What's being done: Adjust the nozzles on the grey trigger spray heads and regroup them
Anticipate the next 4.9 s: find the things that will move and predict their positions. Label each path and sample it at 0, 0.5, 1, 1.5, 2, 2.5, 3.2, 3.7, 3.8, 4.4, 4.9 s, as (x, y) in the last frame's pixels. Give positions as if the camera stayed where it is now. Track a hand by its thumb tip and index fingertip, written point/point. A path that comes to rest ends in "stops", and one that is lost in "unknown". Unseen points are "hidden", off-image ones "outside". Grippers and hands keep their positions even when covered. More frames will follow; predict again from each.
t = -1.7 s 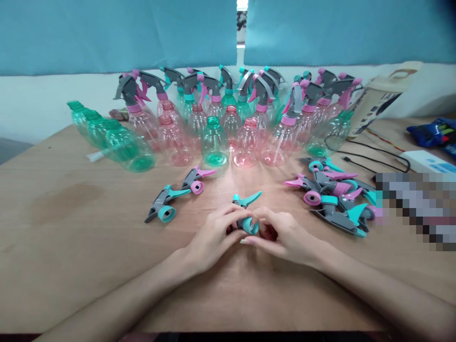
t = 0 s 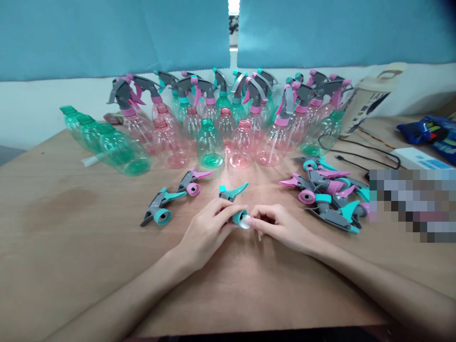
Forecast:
white plastic gasket insert: (246, 221) (248, 218) (250, 219) (256, 207) (256, 214) (252, 211) (248, 223) (243, 220) stops
left hand: (234, 219)/(244, 212) (237, 225)/(245, 212) (240, 227)/(247, 215) (236, 223)/(244, 211) (238, 225)/(246, 212) (240, 229)/(249, 217) (243, 233)/(252, 217) (239, 228)/(248, 213) stops
right hand: (245, 222)/(253, 232) (248, 218)/(254, 230) (248, 222)/(253, 222) (253, 208)/(248, 207) (251, 215)/(256, 220) (250, 211)/(250, 222) (251, 224)/(249, 222) (257, 227)/(254, 211) (257, 229)/(252, 211) (256, 229)/(250, 212) (256, 228)/(249, 215)

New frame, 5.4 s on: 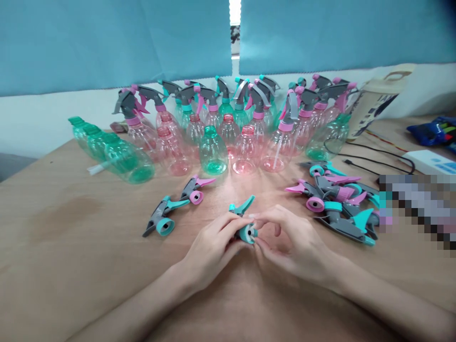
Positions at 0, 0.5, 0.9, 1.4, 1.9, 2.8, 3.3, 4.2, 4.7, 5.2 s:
grey spray head with teal trigger: (243, 225) (243, 226) (243, 226) (245, 224) (245, 224) (243, 223) (239, 222) (249, 222) (354, 194) hidden
grey spray head with teal trigger: (160, 214) (160, 214) (160, 214) (160, 214) (160, 214) (160, 214) (160, 214) (160, 214) (160, 214) (155, 229)
white plastic gasket insert: (250, 233) (251, 233) (251, 234) (251, 231) (251, 231) (251, 231) (245, 229) (248, 224) (349, 191) hidden
left hand: (246, 241)/(255, 224) (247, 242)/(256, 225) (250, 244)/(258, 227) (247, 240)/(257, 220) (247, 239)/(258, 219) (243, 235)/(252, 225) (249, 237)/(249, 219) (250, 235)/(252, 209) (200, 213)/(206, 207) (152, 230)/(172, 221)
right hand: (262, 238)/(253, 222) (261, 239)/(252, 222) (261, 240)/(251, 227) (260, 235)/(254, 223) (260, 237)/(249, 240) (251, 233)/(258, 229) (252, 230)/(253, 218) (250, 232)/(244, 219) (345, 198)/(336, 183) (309, 220)/(296, 197)

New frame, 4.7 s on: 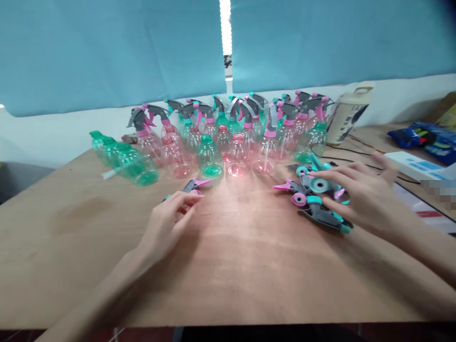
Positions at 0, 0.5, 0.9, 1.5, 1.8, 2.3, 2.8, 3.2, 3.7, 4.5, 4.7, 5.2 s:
grey spray head with teal trigger: (168, 199) (157, 220) (155, 225) (225, 213) (234, 206) (235, 206) (239, 208) stops
white plastic gasket insert: hidden hidden hidden (237, 213) (242, 211) (242, 214) (245, 217) (246, 217) (249, 217) (255, 222) stops
left hand: (196, 206)/(201, 202) (156, 222)/(173, 216) (169, 230)/(175, 221) (241, 221)/(239, 210) (245, 220)/(244, 206) (239, 221)/(247, 206) (240, 224)/(250, 211) (244, 224)/(252, 214) (246, 223)/(253, 216) (247, 225)/(255, 214) (249, 223)/(254, 212) (245, 223)/(250, 210)
right hand: (318, 192)/(310, 179) (290, 212)/(279, 193) (227, 230)/(222, 224) (243, 223)/(238, 212) (248, 226)/(243, 210) (245, 226)/(242, 215) (248, 225)/(246, 216) (247, 233)/(243, 213) (247, 229)/(242, 212) (247, 231)/(256, 226) (249, 225)/(257, 223) (251, 222)/(252, 212)

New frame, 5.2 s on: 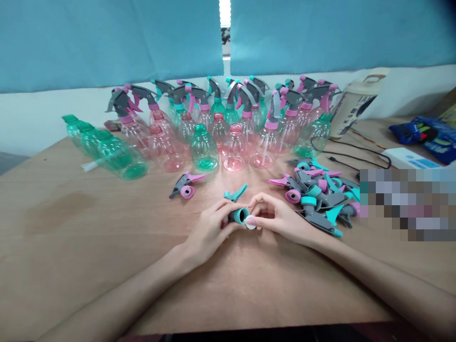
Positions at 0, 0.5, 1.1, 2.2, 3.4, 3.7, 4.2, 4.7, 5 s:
white plastic gasket insert: (251, 222) (253, 207) (257, 210) (249, 223) (245, 220) stops
right hand: (248, 223)/(249, 211) (253, 209)/(251, 210) (253, 208)/(255, 215) (257, 209)/(253, 207) (253, 224)/(246, 216) (251, 224)/(245, 218) (251, 224)/(248, 217) (251, 224)/(247, 222) (249, 223)/(247, 222)

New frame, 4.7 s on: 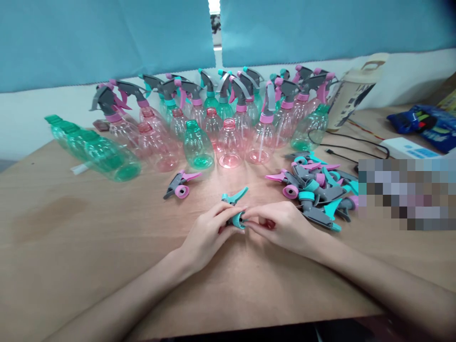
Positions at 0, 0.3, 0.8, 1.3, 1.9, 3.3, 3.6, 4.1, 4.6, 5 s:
grey spray head with teal trigger: (235, 214) (236, 214) (234, 213) (256, 207) (323, 197) (293, 183) stops
grey spray head with pink trigger: (177, 184) (177, 184) (177, 184) (177, 184) (177, 184) (177, 184) (177, 190) (205, 196) (241, 200) (242, 199)
white plastic gasket insert: (242, 219) (241, 218) (239, 216) (258, 214) (330, 198) hidden hidden hidden hidden hidden
left hand: (238, 226)/(246, 211) (238, 226)/(250, 213) (245, 227)/(240, 213) (260, 225)/(263, 212) (329, 207)/(340, 193) (246, 187)/(245, 179) (178, 196)/(188, 190) (214, 207)/(212, 202) (248, 212)/(251, 200) (250, 212)/(252, 197)
right hand: (248, 223)/(243, 221) (246, 222)/(244, 221) (250, 219)/(247, 215) (306, 200)/(305, 192) (345, 206)/(337, 194) (291, 188)/(294, 182) (247, 202)/(247, 202) (242, 216)/(237, 208) (255, 216)/(245, 203) (251, 223)/(246, 200)

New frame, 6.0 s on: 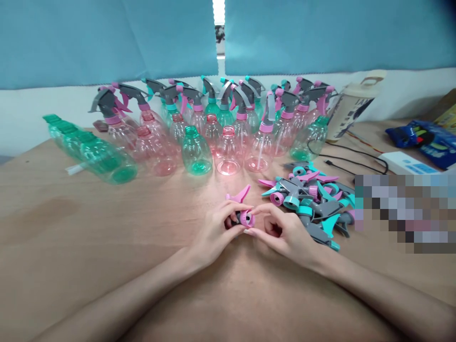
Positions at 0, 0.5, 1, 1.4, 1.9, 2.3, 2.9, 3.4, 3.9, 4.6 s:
white plastic gasket insert: (248, 218) (251, 220) (255, 225) (258, 226) (258, 217) (257, 215) (257, 217) (253, 219) stops
left hand: (246, 226)/(253, 212) (248, 229)/(255, 215) (253, 230)/(254, 223) (252, 231)/(256, 218) (252, 228)/(256, 213) (250, 226)/(256, 212) stops
right hand: (252, 231)/(249, 217) (250, 239)/(246, 218) (245, 240)/(250, 228) (246, 237)/(258, 237) (254, 222)/(263, 220) (257, 219)/(259, 206) (265, 218)/(254, 219) (261, 219)/(257, 221) (266, 217)/(259, 214) (261, 224)/(257, 219)

